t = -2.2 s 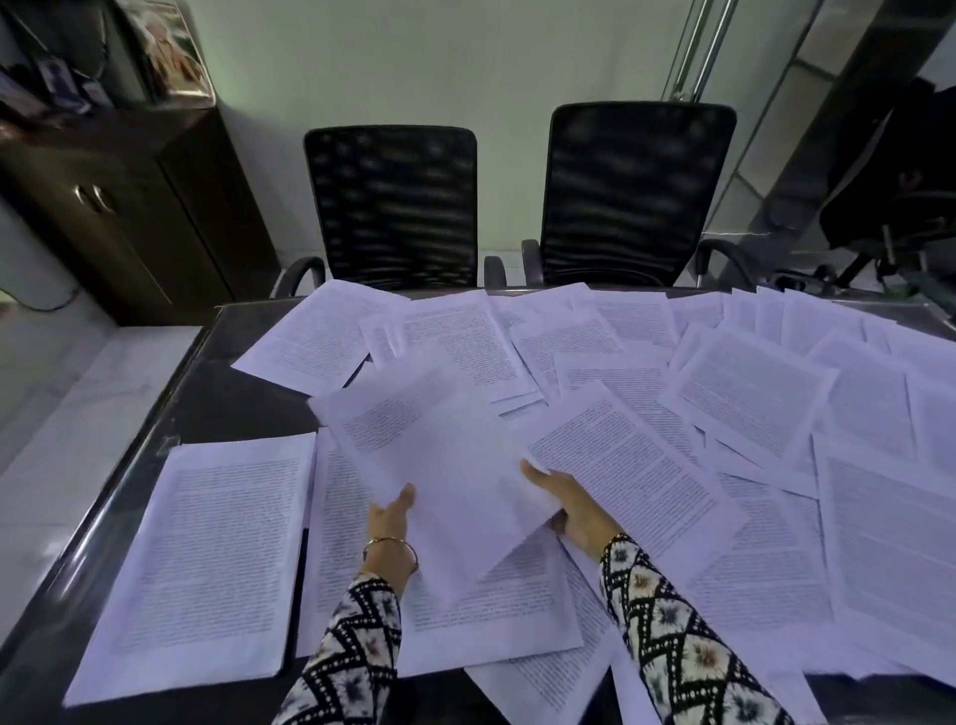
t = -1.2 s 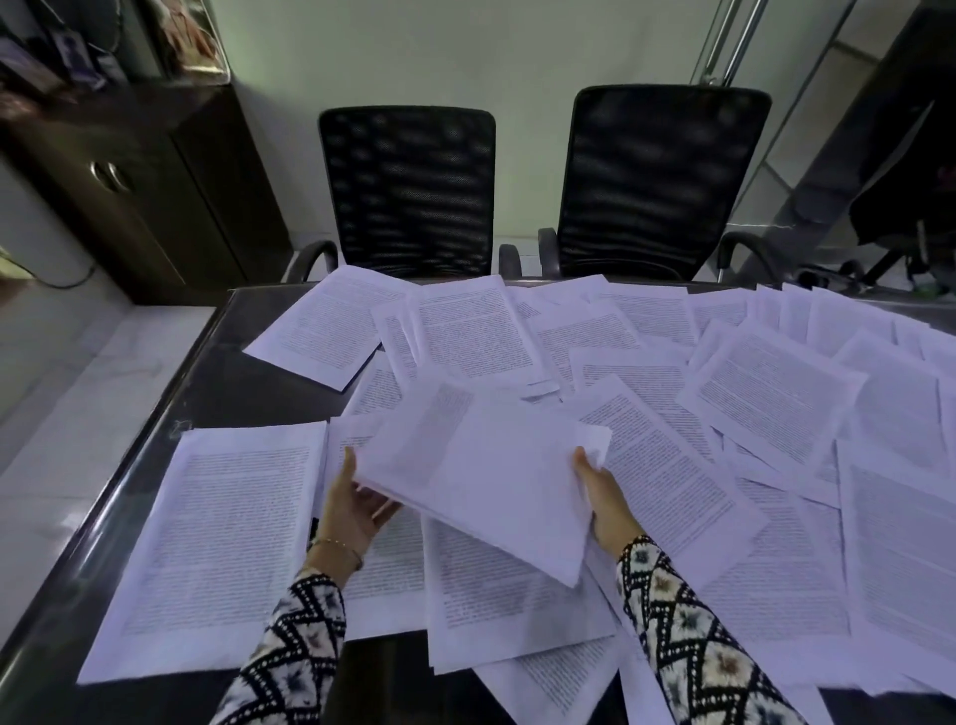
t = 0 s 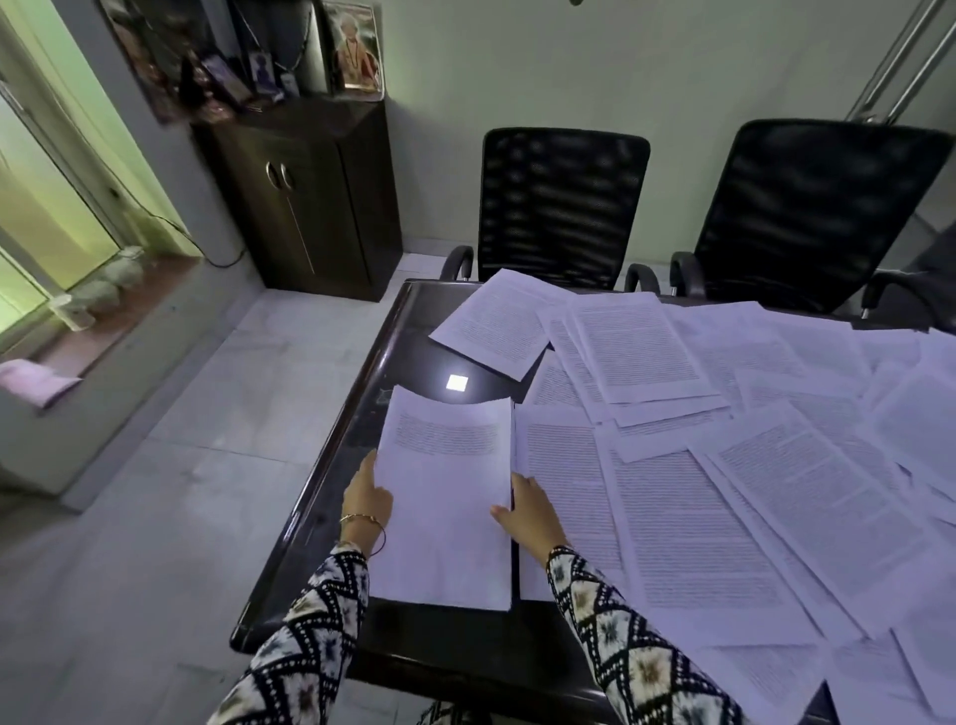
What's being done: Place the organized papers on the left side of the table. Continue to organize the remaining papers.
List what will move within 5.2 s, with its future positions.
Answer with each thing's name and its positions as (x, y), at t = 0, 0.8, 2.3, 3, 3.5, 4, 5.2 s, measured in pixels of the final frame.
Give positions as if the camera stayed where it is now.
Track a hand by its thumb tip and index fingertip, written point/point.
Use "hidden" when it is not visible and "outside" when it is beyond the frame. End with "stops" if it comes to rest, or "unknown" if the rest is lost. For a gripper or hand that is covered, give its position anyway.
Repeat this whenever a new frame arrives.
thick stack of printed papers: (397, 506) (416, 518) (379, 503) stops
paper bundle with mostly blank top page: (442, 498) (411, 512) (380, 500) stops
bundle of printed sheets: hidden (559, 495) (697, 530) (629, 564) (668, 554) (614, 525) (618, 597)
left hand: (375, 495)/(376, 455) (351, 512)/(320, 481) (657, 472)/(615, 470) (586, 529)/(582, 515) (626, 525)/(611, 515) (568, 511)/(536, 507) (598, 584)/(570, 545)
right hand: (494, 504)/(505, 480) (487, 498)/(487, 489) (703, 447)/(709, 495) (824, 506)/(886, 508) (704, 526)/(723, 519) (748, 553)/(757, 570) (680, 559)/(706, 538)

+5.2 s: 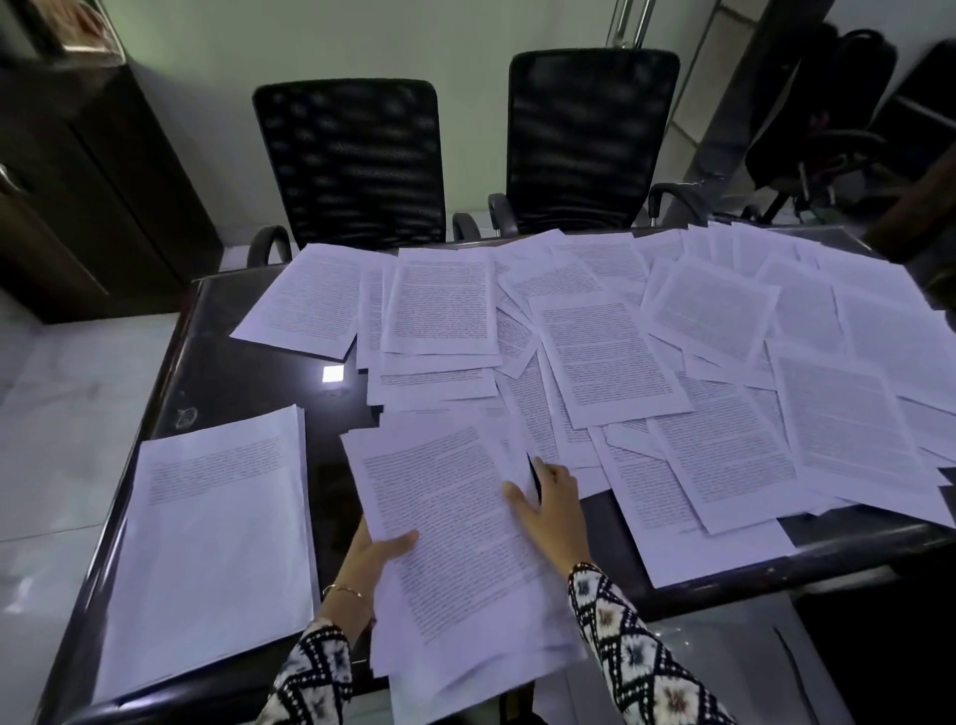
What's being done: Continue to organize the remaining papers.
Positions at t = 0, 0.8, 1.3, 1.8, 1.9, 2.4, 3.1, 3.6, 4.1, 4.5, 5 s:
bundle of printed sheets: (456, 538) (452, 463) (477, 393) (454, 367) (471, 386) (487, 426) (449, 401) (439, 359) (452, 380) (451, 343) (426, 363)
left hand: (429, 535)/(409, 506) (403, 431)/(383, 393) (444, 367)/(435, 357) (422, 385)/(404, 395) (437, 406)/(420, 415) (395, 418)/(397, 433) (400, 388)/(399, 372) (388, 318)/(390, 319) (421, 313)/(413, 299) (415, 350)/(414, 348) (411, 386)/(409, 382)
right hand: (507, 483)/(531, 455) (489, 413)/(488, 379) (504, 352)/(497, 335) (596, 342)/(544, 359) (575, 358)/(537, 377) (548, 399)/(541, 405) (459, 368)/(475, 322) (487, 298)/(485, 287) (484, 307)/(478, 299) (487, 311)/(485, 318) (508, 371)/(502, 372)

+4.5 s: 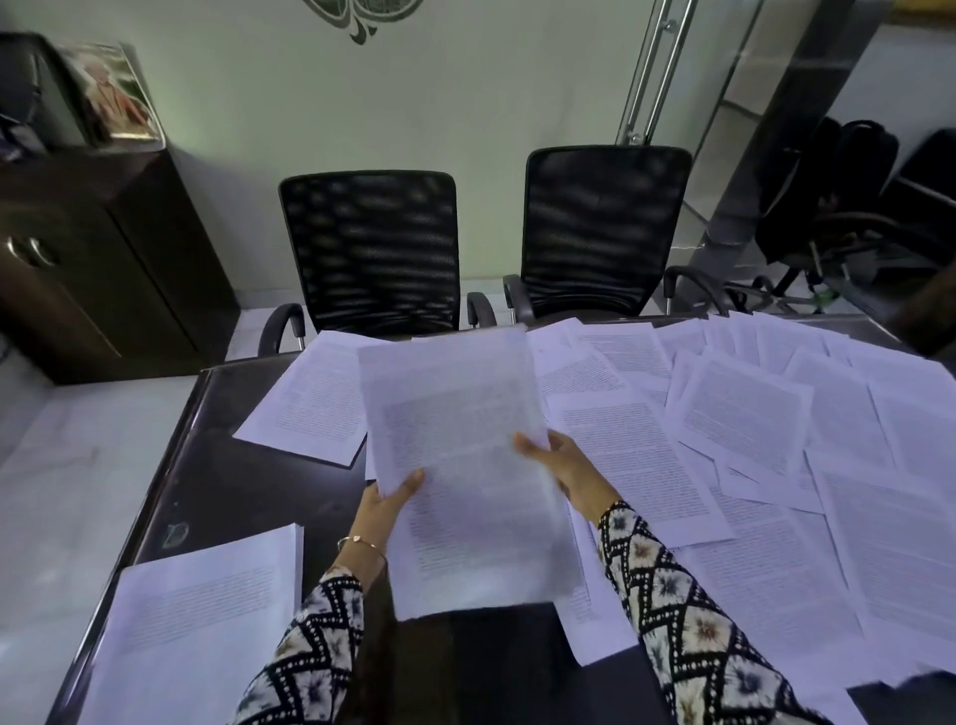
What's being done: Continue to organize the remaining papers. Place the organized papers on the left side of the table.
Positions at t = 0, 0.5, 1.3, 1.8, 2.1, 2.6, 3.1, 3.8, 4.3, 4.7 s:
thick stack of printed papers: (194, 628) (194, 628) (194, 628) (194, 628) (194, 628) (194, 628) (220, 696) (381, 648) (375, 629) (375, 629)
bundle of printed sheets: (468, 471) (438, 484) (483, 554) (460, 536) (403, 513) (296, 592) (242, 663) (387, 635) (375, 627) (375, 627)
left hand: (428, 476)/(426, 471) (422, 510)/(419, 501) (400, 555)/(398, 552) (398, 552)/(402, 542) (402, 547)/(391, 531) (199, 625)/(186, 618) outside (272, 660)/(249, 650) (278, 562)/(273, 553) (341, 466)/(346, 455)
right hand: (508, 441)/(504, 440) (528, 498)/(521, 494) (552, 512)/(550, 523) (537, 521)/(527, 535) (487, 507)/(475, 508) (340, 564)/(336, 553) (280, 638)/(300, 618) (439, 596)/(443, 615) (431, 533)/(437, 543) (422, 472)/(428, 458)

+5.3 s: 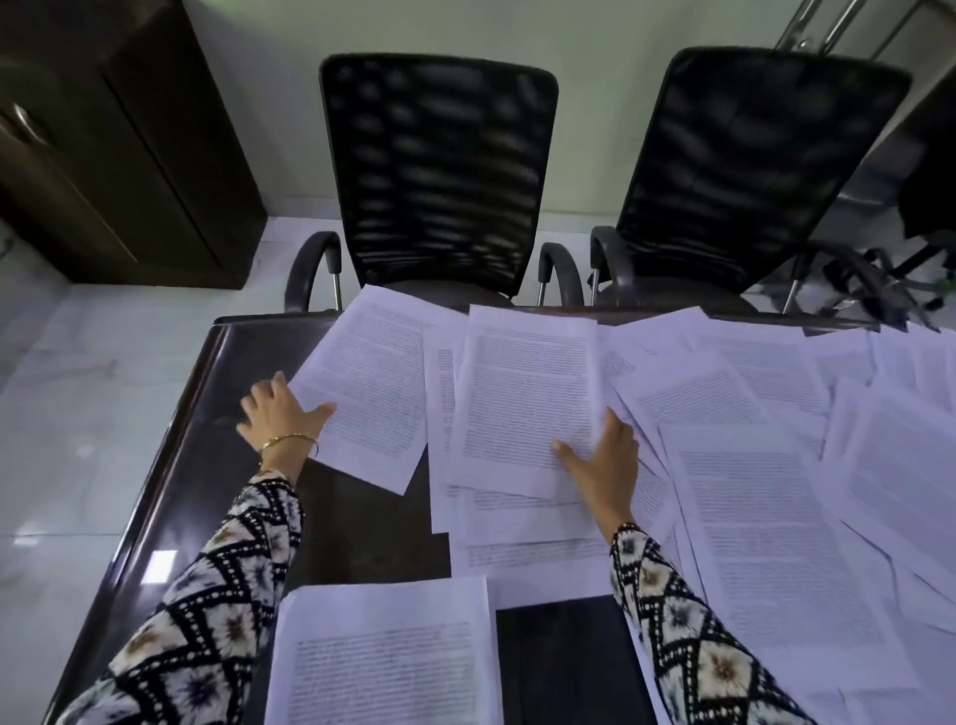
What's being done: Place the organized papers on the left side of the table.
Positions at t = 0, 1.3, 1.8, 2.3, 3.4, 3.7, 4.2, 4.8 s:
bundle of printed sheets: (523, 407) (529, 366) (556, 416) (623, 458) (667, 483) (671, 489) (652, 573) (640, 640)
left hand: (333, 409)/(277, 379) (496, 390)/(477, 359) (526, 418)/(517, 399) (574, 454)/(555, 436) (686, 518)/(660, 496) (689, 538)/(660, 503) (605, 569)/(566, 544) (561, 630)/(553, 627)
right hand: (555, 441)/(608, 413) (680, 409)/(631, 420) (754, 501)/(809, 480) (776, 443)/(770, 454) (748, 459)/(773, 447) (745, 474)/(754, 455) (745, 539)/(714, 516) (741, 637)/(718, 636)

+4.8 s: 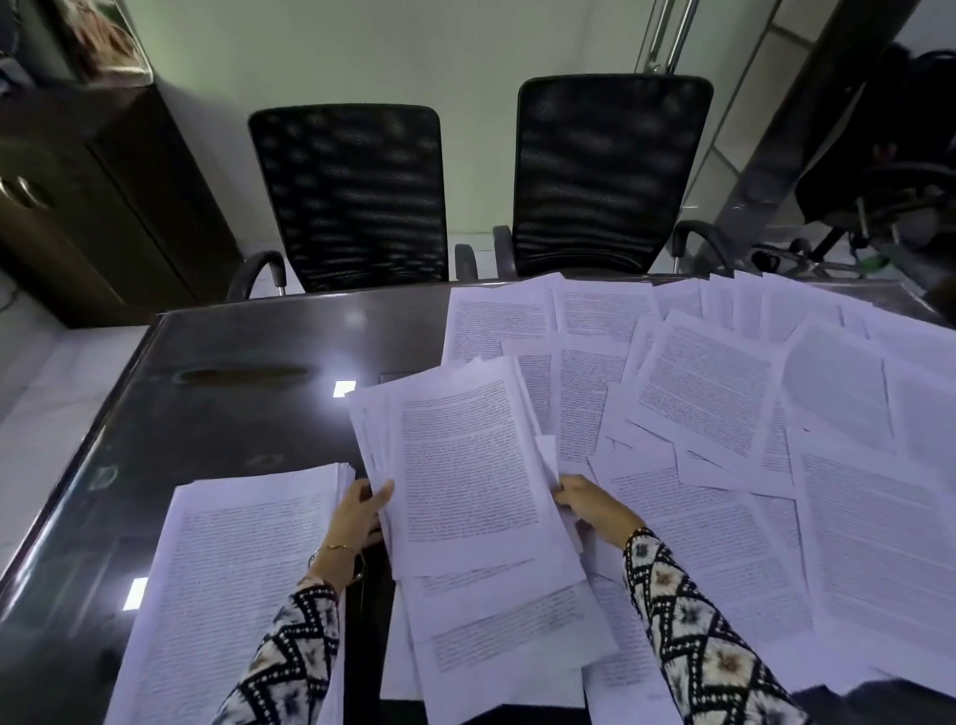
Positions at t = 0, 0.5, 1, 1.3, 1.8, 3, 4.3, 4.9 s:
bundle of printed sheets: (475, 508) (470, 504) (459, 463) (464, 453) (458, 456) (475, 453) (457, 445) (476, 429)
left hand: (395, 489)/(394, 492) (428, 493)/(431, 479) (423, 444)/(434, 437) (420, 436)/(416, 428) (457, 473)/(441, 465) (351, 436)/(362, 447) (406, 424)/(403, 404) (435, 360)/(421, 348)
right hand: (551, 497)/(538, 501) (507, 451)/(512, 452) (488, 417)/(485, 395) (517, 370)/(505, 383) (558, 469)/(548, 473) (560, 463)/(560, 452) (488, 388)/(526, 338) (513, 345)/(507, 329)

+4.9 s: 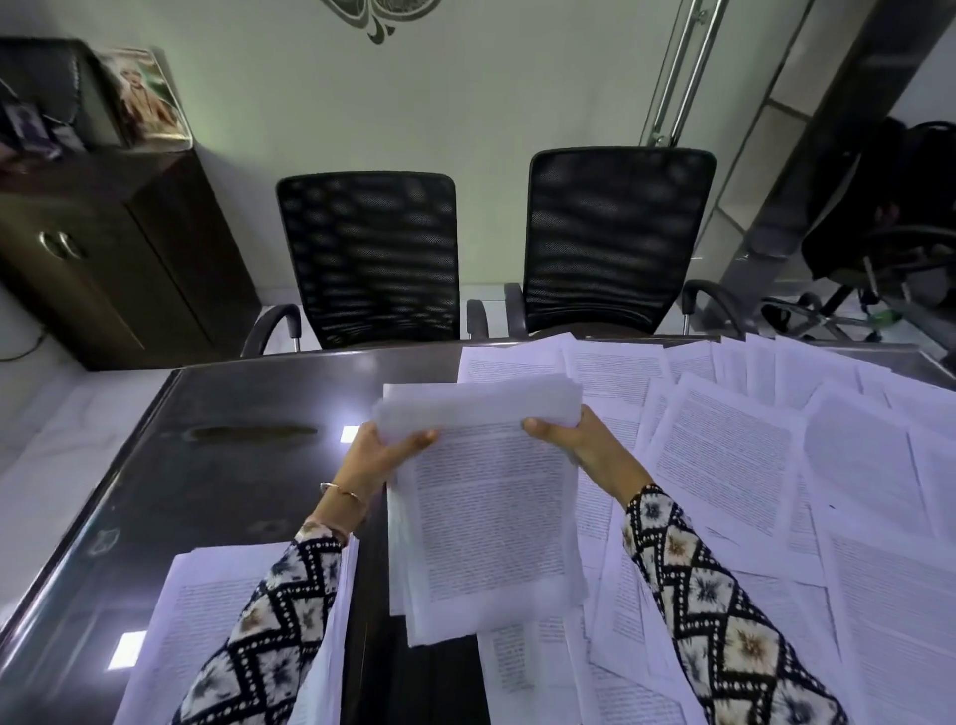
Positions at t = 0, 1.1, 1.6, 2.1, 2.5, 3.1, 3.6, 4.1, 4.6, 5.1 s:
bundle of printed sheets: (485, 508) (482, 529) (539, 598) (521, 594) (464, 595) (465, 533) (489, 572) (343, 583) (234, 712) (238, 709)
left hand: (445, 436)/(431, 422) (441, 574)/(433, 567) (410, 557)/(423, 566) (424, 554)/(439, 569) (441, 615)/(435, 596) (462, 573)/(457, 556) (396, 571)/(393, 558) (190, 629)/(229, 612) outside/(124, 720) outside/(133, 682)
right hand: (524, 421)/(518, 402) (531, 530)/(525, 531) (617, 592)/(608, 577) (600, 566)/(594, 573) (561, 568)/(557, 564) (535, 573)/(533, 559) (585, 525)/(562, 527) (393, 576)/(394, 556) (309, 663)/(334, 639) (326, 702)/(352, 655)

